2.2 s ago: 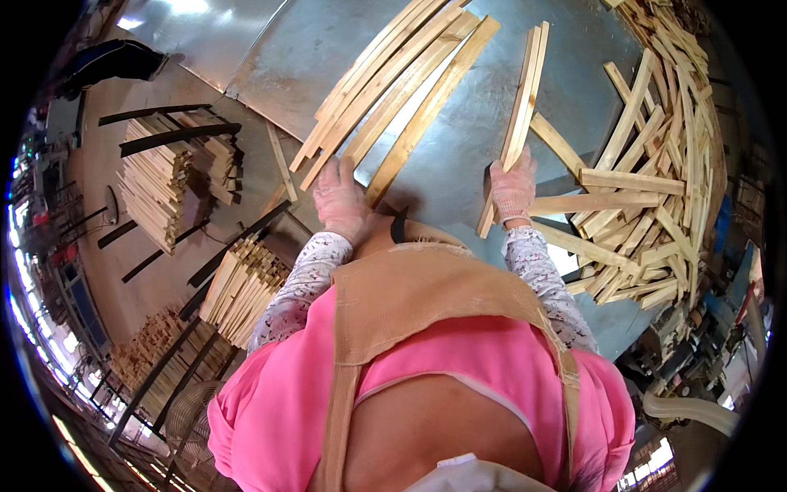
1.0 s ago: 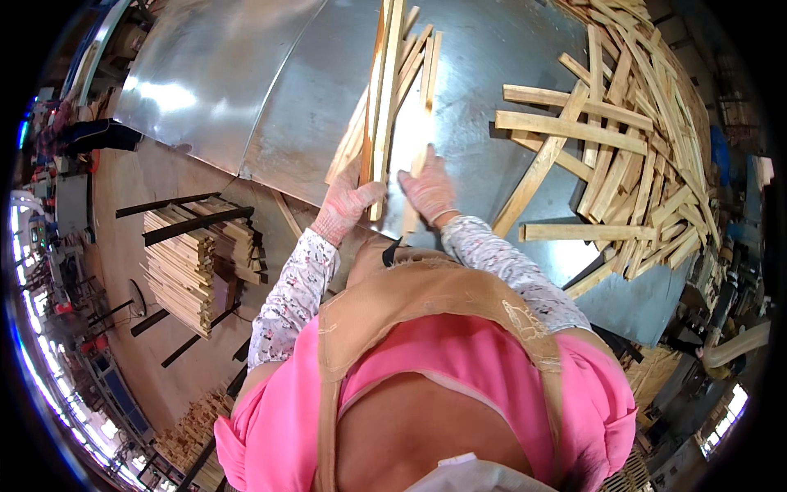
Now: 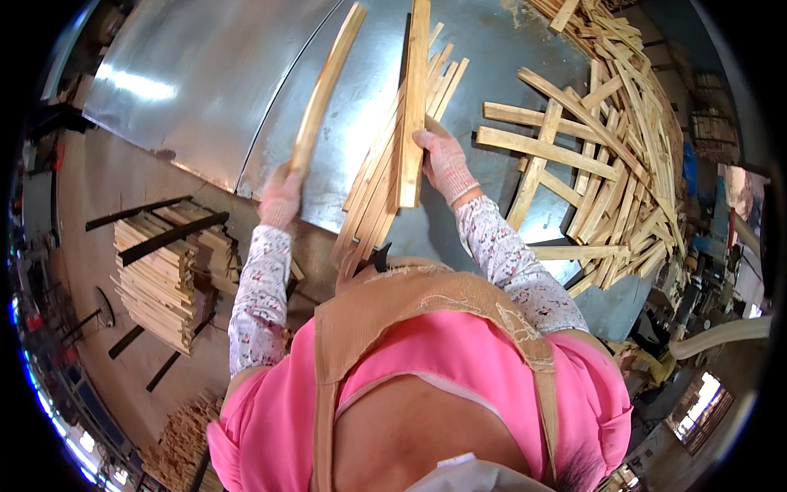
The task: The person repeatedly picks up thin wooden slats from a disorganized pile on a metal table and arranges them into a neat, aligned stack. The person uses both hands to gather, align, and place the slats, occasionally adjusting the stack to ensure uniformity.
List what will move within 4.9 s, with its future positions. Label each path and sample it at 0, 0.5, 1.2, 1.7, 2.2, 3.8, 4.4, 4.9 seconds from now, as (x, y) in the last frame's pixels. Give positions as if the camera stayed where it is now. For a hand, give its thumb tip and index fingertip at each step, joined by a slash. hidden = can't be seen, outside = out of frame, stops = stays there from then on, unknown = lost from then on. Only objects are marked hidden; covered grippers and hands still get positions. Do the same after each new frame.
large bundle of aligned wooden slats: (381, 178) (381, 178) (381, 178) (381, 178) (381, 178) (430, 146) (402, 159) (402, 159)
flat wooden slat: (414, 105) (486, 204) (543, 351) (551, 335) hidden hidden hidden hidden
flat wooden slat: hidden hidden (567, 296) (565, 294) (568, 250) (425, 118) hidden hidden
pair of wooden slats: hidden hidden hidden hidden hidden (553, 94) (551, 88) (547, 147)
left hand: (296, 170)/(293, 163) (445, 173)/(455, 138) (520, 351)/(533, 344) (555, 310)/(560, 295) (530, 270)/(525, 245) (419, 151)/(394, 139) (294, 149)/(273, 133) (391, 227)/(402, 213)
right hand: (415, 131)/(410, 118) (555, 255)/(558, 231) (542, 346)/(531, 351) (546, 336)/(541, 334) (537, 307)/(533, 298) (550, 132)/(566, 111) (568, 125)/(571, 118) (493, 183)/(500, 167)

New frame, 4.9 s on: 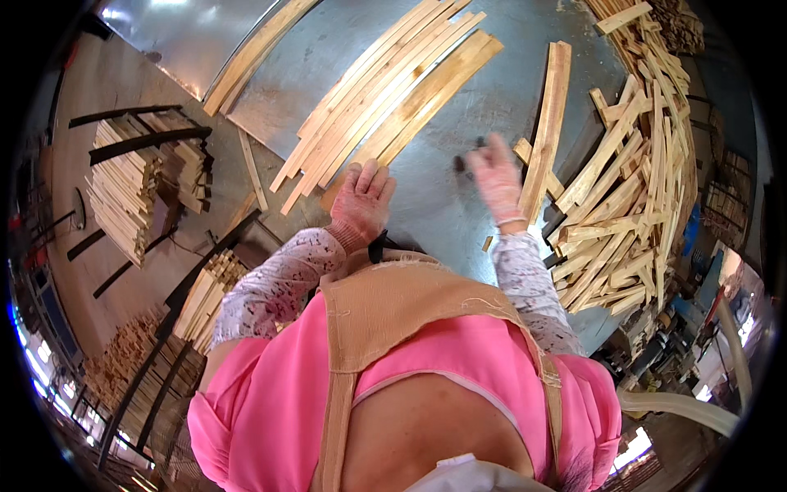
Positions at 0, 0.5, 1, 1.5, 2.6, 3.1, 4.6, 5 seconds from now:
pair of wooden slats: (547, 129) (547, 129) (547, 129) (547, 129) (478, 123) (423, 109) hidden hidden
flat wooden slat: (430, 105) (447, 99) (528, 144) (548, 155) hidden hidden hidden hidden
flat wooden slat: (412, 101) (431, 97) (432, 112) (619, 37) hidden hidden hidden hidden
narrow bundle of wooden slats: hidden hidden hidden hidden (331, 4) (298, 4) (300, 11) (302, 30)
left hand: (350, 172)/(368, 160) (395, 203)/(399, 165) (413, 177)/(403, 154) (620, 91)/(614, 48) (288, 71)/(279, 37) (264, 66)/(255, 32) (262, 91)/(238, 56) (496, 145)/(488, 127)
right hand: (477, 155)/(491, 142) (424, 138)/(423, 135) (536, 156)/(537, 150) (590, 230)/(587, 221) (463, 125)/(484, 130) (420, 126)/(419, 123) (486, 142)/(495, 139) (558, 171)/(558, 170)

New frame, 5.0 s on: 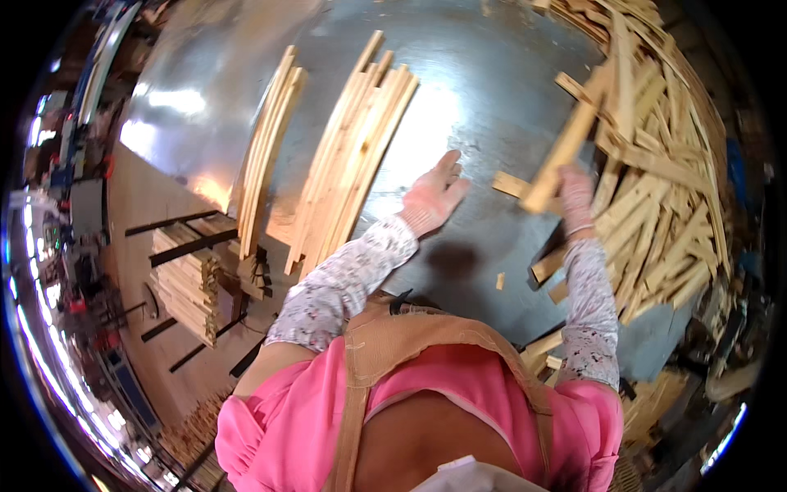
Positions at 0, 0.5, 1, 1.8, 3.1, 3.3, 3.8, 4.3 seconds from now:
large bundle of aligned wooden slats: (347, 154) (343, 164) (346, 177) (347, 175) (354, 170) stops
flat wooden slat: (568, 138) (368, 168) (368, 188) hidden hidden hidden hidden hidden
thin wooden slat: hidden (599, 210) (537, 203) (390, 174) hidden hidden hidden hidden
flat wooden slat: hidden (646, 186) (631, 200) (445, 187) (282, 141) (285, 144) (286, 150) (302, 147)
left hand: (451, 185)/(443, 170) (353, 239)/(332, 215) (505, 254)/(506, 239) (362, 258)/(349, 229) (274, 205)/(270, 183) (277, 202)/(268, 180) (275, 209)/(264, 194) (293, 188)/(279, 166)
right hand: (545, 172)/(547, 170) (564, 219)/(602, 213) (583, 195)/(609, 193) (437, 239)/(429, 227) (414, 192)/(410, 174) (413, 183)/(410, 169) (409, 181)/(407, 167) (298, 161)/(306, 156)

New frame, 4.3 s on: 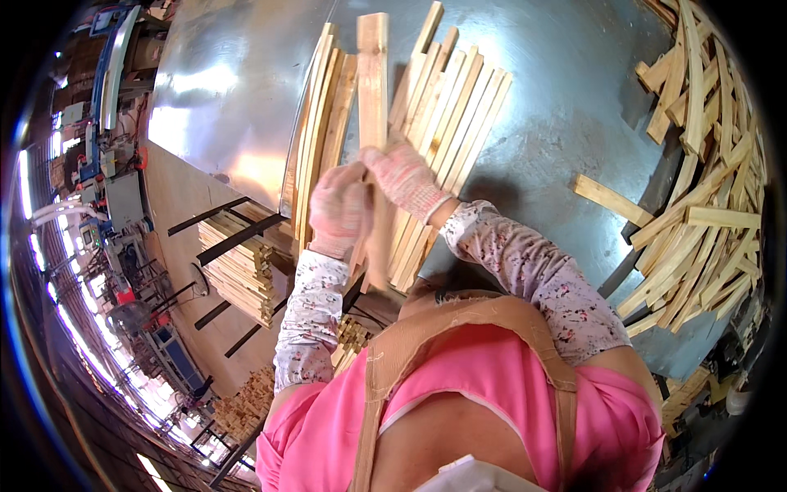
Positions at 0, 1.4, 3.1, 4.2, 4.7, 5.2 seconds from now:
narrow bundle of wooden slats: (317, 129) (321, 121) (291, 129) (311, 162) stops
flat wooden slat: (375, 141) (338, 137) outside hidden hidden hidden
thin wooden slat: hidden hidden hidden (676, 100) (585, 150) (465, 166)
left hand: (363, 183)/(343, 156) (329, 181)/(298, 155) (314, 185)/(289, 159) (596, 165)/(586, 145) (577, 212)/(573, 187) (459, 230)/(447, 200)
right hand: (368, 154)/(375, 143) (328, 134)/(350, 129) outside (635, 204)/(646, 182) (534, 274)/(551, 235) (646, 123)/(667, 124)

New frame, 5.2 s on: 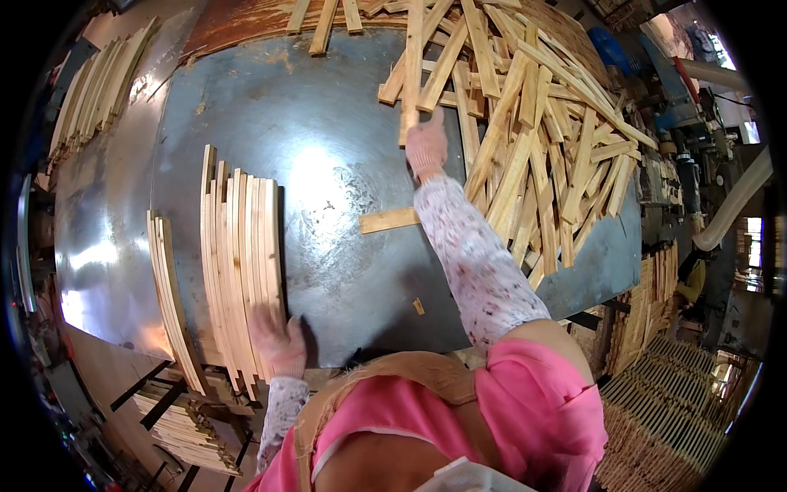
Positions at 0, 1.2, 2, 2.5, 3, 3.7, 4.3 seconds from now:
large bundle of aligned wooden slats: (243, 264) (251, 209) (251, 209) (251, 209) (251, 209) (251, 209) (237, 298)
few wooden slats: hidden (404, 44) (414, 38) (295, 38) (301, 54) (295, 267) hidden
small bunch of wooden slats: (412, 68) (467, 22) (468, 59) (464, 26) (476, 115) (339, 250) (300, 267)
left hand: (294, 315)/(270, 297) (381, 93)/(366, 68) (377, 90)/(379, 83) (292, 106)/(283, 88) (302, 120)/(290, 104) (340, 334)/(322, 307) (303, 337)/(271, 310)
right hand: (406, 131)/(431, 116) (458, 74)/(477, 59) (450, 92)/(452, 89) (456, 49)/(459, 46) (506, 198)/(502, 160) (334, 284)/(359, 237) (328, 279)/(342, 243)

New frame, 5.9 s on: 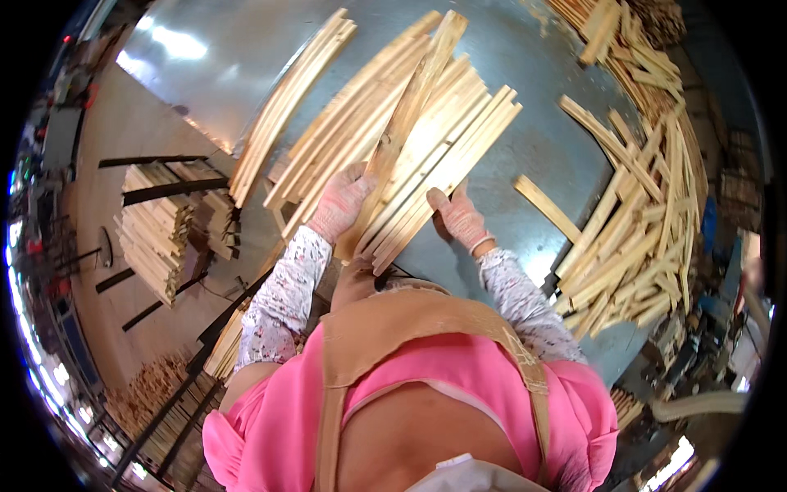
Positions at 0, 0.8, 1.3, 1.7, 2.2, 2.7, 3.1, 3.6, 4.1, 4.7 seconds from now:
large bundle of aligned wooden slats: (400, 148) (386, 157) (404, 169) (426, 185) (429, 177) (429, 168) (433, 178) (399, 180) stops
small bunch of wooden slats: (449, 172) (444, 181) (454, 186) (471, 198) (471, 193) (486, 170) (470, 192) stops
flat wooden slat: hidden (304, 112) (295, 126) (295, 126) (295, 126) (295, 126) (295, 126) (295, 126) (295, 126) (326, 90)
long wooden slat: hidden hidden hidden hidden hidden hidden (530, 186) (597, 150) (390, 135) (340, 143)
long wooden slat: hidden hidden hidden hidden hidden hidden hidden (431, 154) (300, 118) (282, 100)
left hand: (373, 179)/(373, 167) (325, 117)/(310, 87) (364, 151)/(343, 133) (379, 185)/(360, 152) (374, 190)/(352, 157) (455, 120)/(456, 98) (477, 94)/(485, 80) (462, 71)/(462, 70) (318, 59)/(328, 64) (292, 148)/(274, 117)
right hand: (436, 191)/(458, 170) (436, 182)/(455, 174) (456, 176)/(472, 164) (481, 173)/(502, 158) (500, 82)/(509, 81) (495, 137)/(500, 136) (522, 192)/(511, 186) (598, 185)/(600, 169) (437, 98)/(426, 92) (363, 99)/(356, 98)

